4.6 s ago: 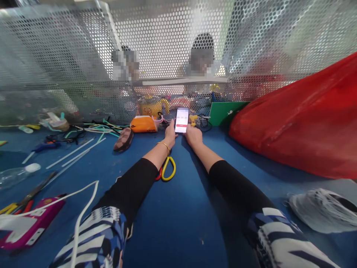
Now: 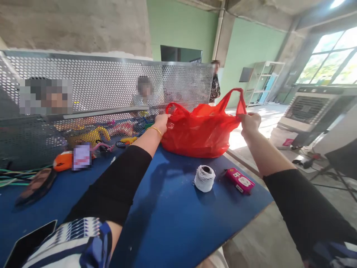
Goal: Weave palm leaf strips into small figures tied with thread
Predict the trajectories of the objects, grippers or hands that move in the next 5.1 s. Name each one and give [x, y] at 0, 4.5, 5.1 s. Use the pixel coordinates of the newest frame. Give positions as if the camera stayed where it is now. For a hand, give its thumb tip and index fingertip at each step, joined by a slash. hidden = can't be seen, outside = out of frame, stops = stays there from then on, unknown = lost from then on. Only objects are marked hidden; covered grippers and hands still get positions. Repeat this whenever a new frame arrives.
red plastic bag of husks: [200, 130] outside outside
brown checkered case: [37, 186] [58, 181] [122, 157]
left hand: [172, 115]/[173, 115] outside unknown
right hand: [238, 113]/[243, 108] [40, 178]/[52, 176] unknown

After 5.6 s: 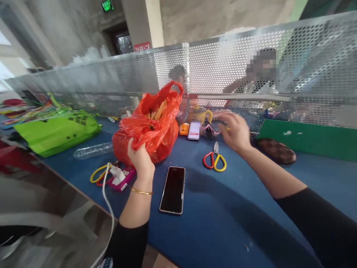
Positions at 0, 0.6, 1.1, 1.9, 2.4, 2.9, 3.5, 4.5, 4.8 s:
black smartphone with dark screen: [173, 189] [173, 189] [173, 189] [173, 189] [174, 190] [171, 182] [156, 175] [154, 179] [157, 174]
bunch of green husk leaves: hidden hidden [165, 127] [236, 125] [270, 193] [263, 190] stops
left hand: [145, 137]/[141, 135] [143, 151]/[150, 138] [144, 152]/[151, 147] [153, 154]/[152, 143] [175, 188]/[170, 176] [168, 194]/[164, 180] [158, 183]/[149, 174] [197, 177]/[192, 168] [160, 177]/[152, 171]
right hand: [220, 123]/[216, 118] [171, 128]/[169, 128] [166, 123]/[163, 122] [231, 131]/[229, 129] [260, 192]/[275, 192] [260, 193]/[269, 192] [266, 190]/[272, 193] [303, 186]/[294, 182] [287, 186]/[283, 186]

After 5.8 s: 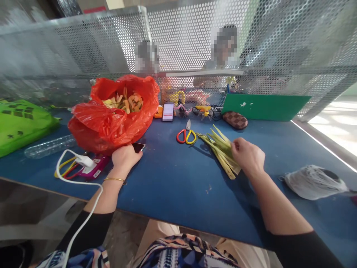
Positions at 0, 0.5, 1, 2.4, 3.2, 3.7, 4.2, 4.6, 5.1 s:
black smartphone with dark screen: [134, 150] [135, 150] [135, 150] [127, 159] stops
broad green corn husk: hidden hidden hidden hidden [212, 149] [217, 155] [219, 162] [222, 158] [246, 151]
narrow pale husk strip: hidden hidden hidden hidden hidden hidden [206, 138] [209, 140] [196, 142]
left hand: [140, 151]/[131, 150] [140, 151]/[131, 149] [140, 151]/[131, 149] [161, 155]/[155, 148] [208, 143]/[202, 148] [218, 152]/[211, 152] [211, 137]/[207, 141] [215, 144]/[212, 146] [196, 138]/[196, 138]
right hand: [233, 145]/[232, 147] [233, 145]/[231, 148] [232, 145]/[232, 147] [233, 152]/[236, 150] [208, 154]/[213, 153] [214, 144]/[212, 147] [210, 150]/[209, 147] [223, 138]/[220, 143] [242, 136]/[243, 140]

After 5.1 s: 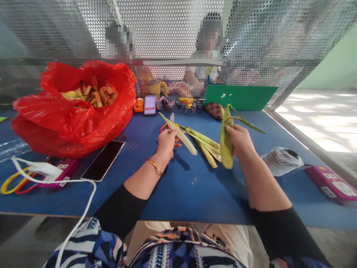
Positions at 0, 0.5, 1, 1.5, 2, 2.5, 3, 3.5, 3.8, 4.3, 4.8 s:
red and yellow scissors: [168, 125] [168, 125] [168, 125] [168, 125] [168, 125] [168, 125] [167, 126] [199, 137] [207, 149] [207, 155] [208, 154]
narrow pale husk strip: [180, 135] [186, 135] [195, 130] [206, 126] [195, 143] [168, 137] [149, 132] [158, 137] [167, 140] [169, 144] [168, 145]
left hand: [179, 131]/[179, 131] [186, 130]/[185, 133] [182, 129]/[183, 135] [191, 142]/[191, 142] [196, 141]/[191, 147] [179, 135]/[174, 133] [161, 119]/[156, 121] [165, 122]/[166, 124] [179, 128]/[170, 127] [186, 139]/[178, 134] [185, 139]/[178, 134]
right hand: [223, 125]/[224, 129] [189, 145]/[192, 152] [202, 137]/[205, 143] [210, 131]/[214, 132] [201, 138]/[200, 137] [191, 134]/[189, 132] [163, 129]/[166, 126] [192, 149]/[195, 135] [195, 153]/[196, 142] [194, 154]/[193, 148] [193, 154]/[194, 152]

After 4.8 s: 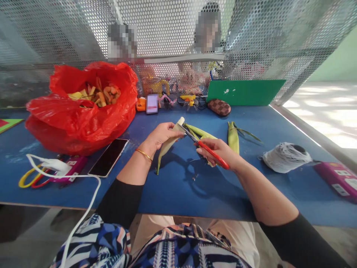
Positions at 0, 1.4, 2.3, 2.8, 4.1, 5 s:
red and yellow scissors: [206, 149] [242, 127] [215, 134] [214, 136] [223, 149] [223, 149]
narrow pale husk strip: [168, 142] [155, 144] stops
pale husk strip with green tip: hidden [213, 149] [195, 136] [191, 132] [186, 142] [156, 130]
left hand: [186, 136]/[179, 132] [209, 147]/[207, 147] [190, 141]/[187, 146] [190, 138]/[190, 141] [187, 122]/[186, 127] [162, 122]/[161, 126]
right hand: [194, 150]/[195, 149] [236, 117]/[224, 120] [201, 135]/[209, 134] [202, 138]/[207, 136] [185, 131]/[186, 130] [193, 131]/[196, 134]

